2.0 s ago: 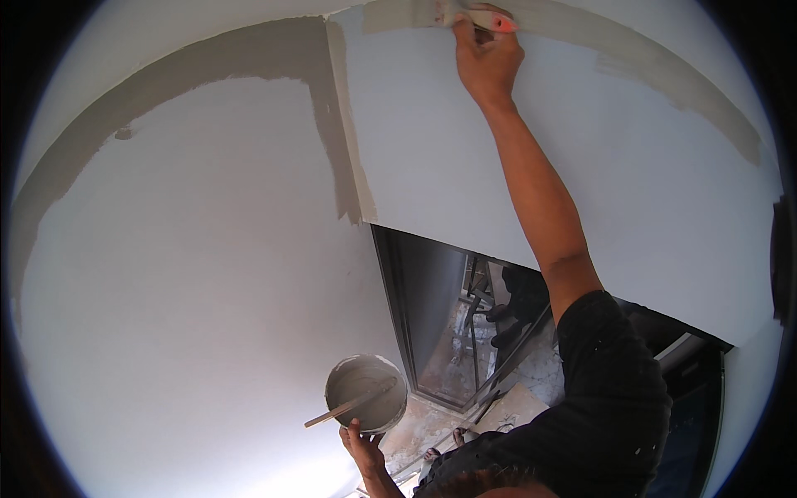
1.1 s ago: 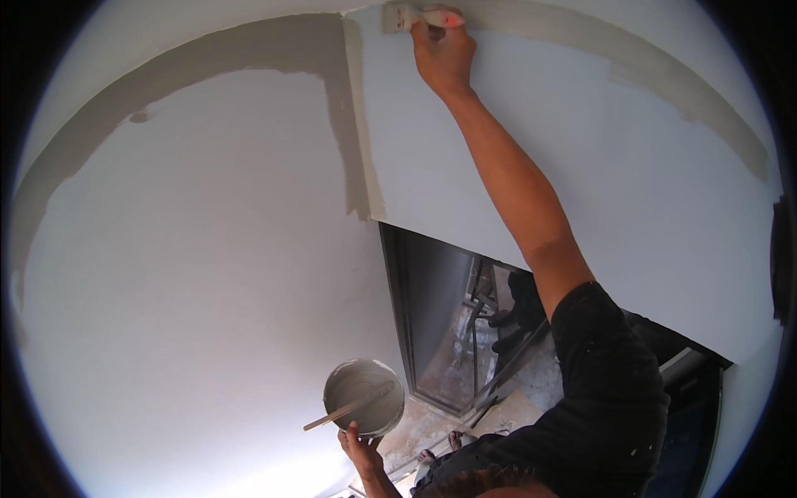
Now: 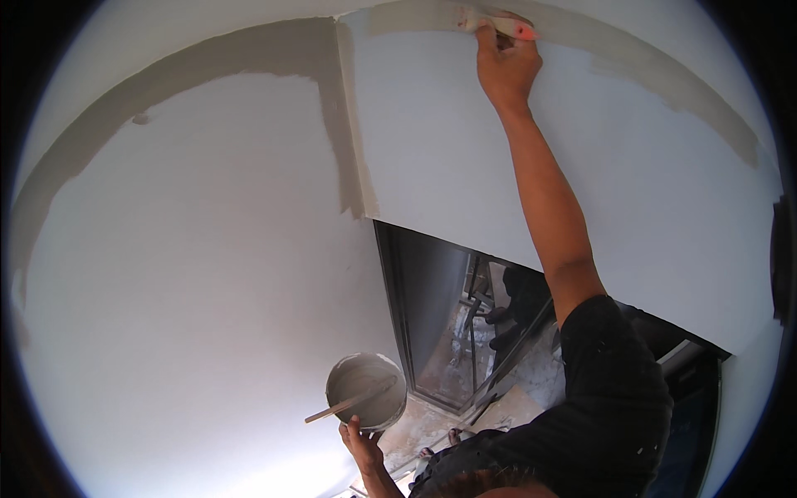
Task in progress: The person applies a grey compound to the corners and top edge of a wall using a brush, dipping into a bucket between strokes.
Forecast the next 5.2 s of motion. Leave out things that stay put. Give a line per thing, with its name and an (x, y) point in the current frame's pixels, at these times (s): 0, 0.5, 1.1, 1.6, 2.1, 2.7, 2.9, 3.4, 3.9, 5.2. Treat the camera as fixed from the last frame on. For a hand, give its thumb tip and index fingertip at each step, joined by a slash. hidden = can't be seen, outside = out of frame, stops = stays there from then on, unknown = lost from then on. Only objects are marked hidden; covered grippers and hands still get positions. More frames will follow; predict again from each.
paintbrush with red-tipped handle: (488, 21) (436, 38) (394, 23) (393, 21) (391, 21) (393, 42) (373, 66) (368, 46) stops
right hand: (484, 24)/(493, 19) (430, 42)/(435, 35) (392, 25)/(401, 18) (389, 24)/(398, 18) (388, 25)/(396, 18) (388, 55)/(390, 43) (380, 83)/(369, 74) (367, 68)/(363, 67) (373, 63)/(363, 63) (369, 64)/(355, 57)

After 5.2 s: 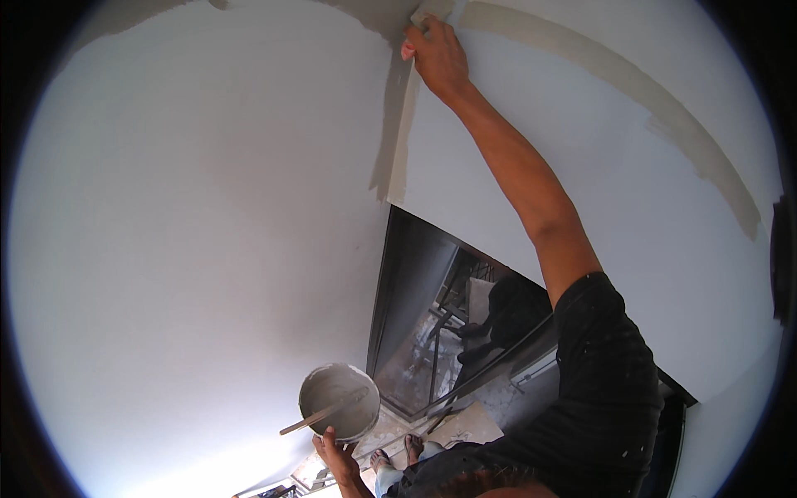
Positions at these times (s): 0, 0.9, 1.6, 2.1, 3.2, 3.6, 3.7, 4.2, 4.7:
paintbrush with red-tipped handle: (420, 27) (437, 31) (457, 50) (449, 43) (458, 44) (469, 46) (472, 47) (488, 51) (435, 64)
right hand: (415, 48)/(405, 36) (436, 53)/(431, 37) (451, 51)/(456, 46) (444, 45)/(447, 40) (452, 46)/(458, 42) (464, 48)/(467, 45) (468, 49)/(471, 45) (482, 53)/(487, 50) (426, 81)/(429, 75)

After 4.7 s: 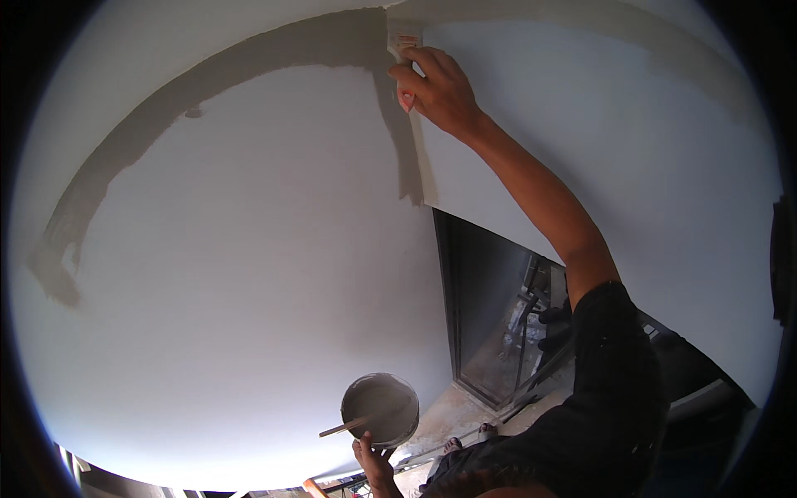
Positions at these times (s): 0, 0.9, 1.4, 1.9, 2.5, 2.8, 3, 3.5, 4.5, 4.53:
paintbrush with red-tipped handle: (406, 65) (367, 33) (364, 41) (361, 53) (359, 56) (359, 55) (364, 54) stops
small bucket of grey compound with stir stick: (380, 411) (402, 413) stops
left hand: (366, 434)/(364, 431) (385, 435)/(383, 430) (389, 433)/(387, 429) stops
right hand: (406, 84)/(402, 79) (378, 47)/(363, 41) (374, 53)/(364, 46) (364, 56)/(358, 50) (362, 56)/(358, 53) (365, 54)/(360, 53) (368, 56)/(365, 55) (371, 54)/(361, 49) (380, 53)/(360, 38) (380, 53)/(360, 39)

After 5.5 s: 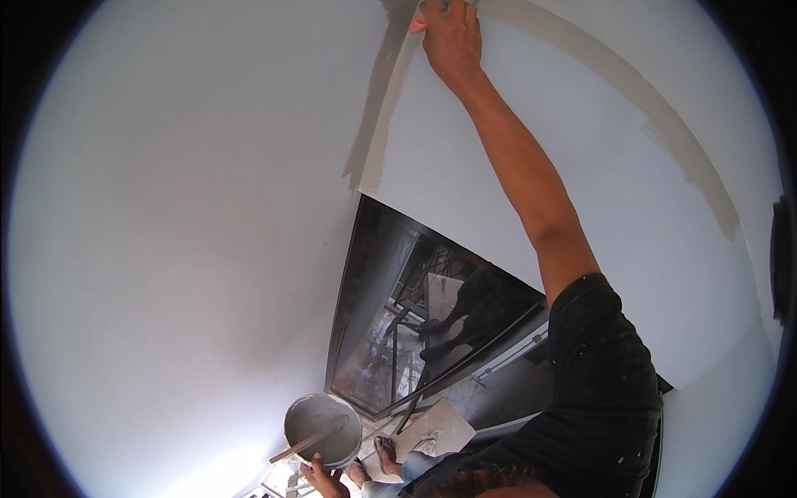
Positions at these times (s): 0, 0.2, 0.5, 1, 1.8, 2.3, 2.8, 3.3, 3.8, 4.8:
paintbrush with red-tipped handle: (426, 15) (430, 15) (438, 14) (455, 13) (430, 9) (427, 7) (477, 28) (468, 17) (472, 21) (406, 33)
small bucket of grey compound with stir stick: (323, 432) (323, 432) (323, 432) (323, 431) (315, 430) (311, 432) (307, 435) (302, 438) (315, 433) (323, 429)
right hand: (429, 20)/(427, 7) (430, 21)/(430, 8) (436, 23)/(437, 9) (451, 27)/(450, 14) (429, 31)/(414, 16) (424, 26)/(419, 7) (470, 28)/(476, 24) (461, 20)/(468, 12) (461, 25)/(459, 19) (411, 56)/(397, 51)

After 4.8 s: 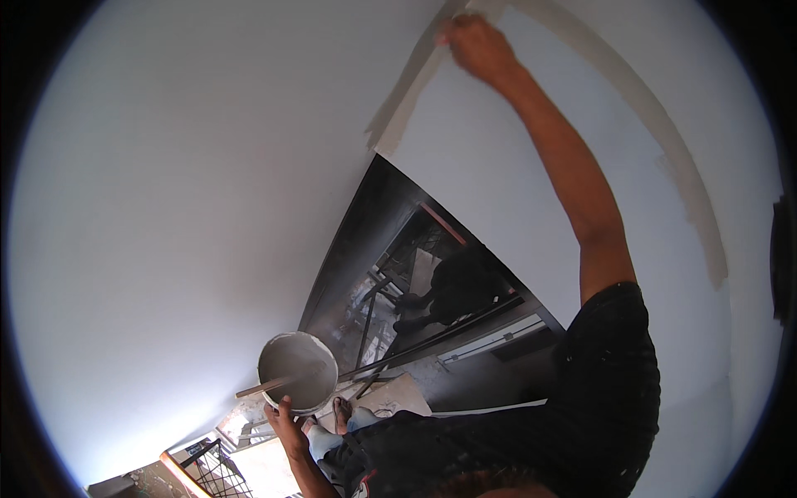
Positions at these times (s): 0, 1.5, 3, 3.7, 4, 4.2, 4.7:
paintbrush with red-tipped handle: (458, 21) (485, 18) (520, 14) (527, 23) (533, 29) (550, 45) (511, 322)
small bucket of grey compound with stir stick: (298, 372) (298, 374) (282, 374) (281, 374) (281, 375) (277, 376) (274, 374)
left hand: (283, 399)/(278, 394) (283, 397)/(274, 392) (267, 400)/(257, 393) (265, 398)/(258, 393) (266, 398)/(257, 391) (262, 395)/(253, 386) (240, 387)/(237, 365)
right hand: (458, 42)/(445, 35) (480, 43)/(467, 37) (486, 21)/(501, 24) (505, 33)/(512, 24) (507, 38)/(515, 29) (526, 56)/(535, 45) (517, 326)/(518, 319)

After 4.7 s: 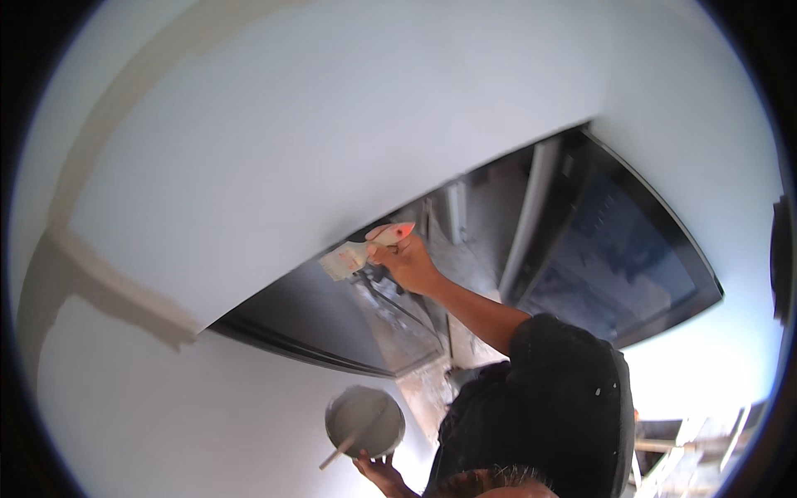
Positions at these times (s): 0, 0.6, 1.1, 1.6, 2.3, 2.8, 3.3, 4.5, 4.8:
paintbrush with red-tipped handle: (366, 250) (529, 395) outside hidden hidden hidden hidden hidden hidden
small bucket of grey compound with stir stick: (365, 423) (391, 454) outside hidden hidden hidden hidden hidden hidden
left hand: (361, 453)/(351, 447) (367, 496)/(354, 467) outside unknown
right hand: (370, 248)/(368, 241) (557, 388)/(549, 375) outside unknown

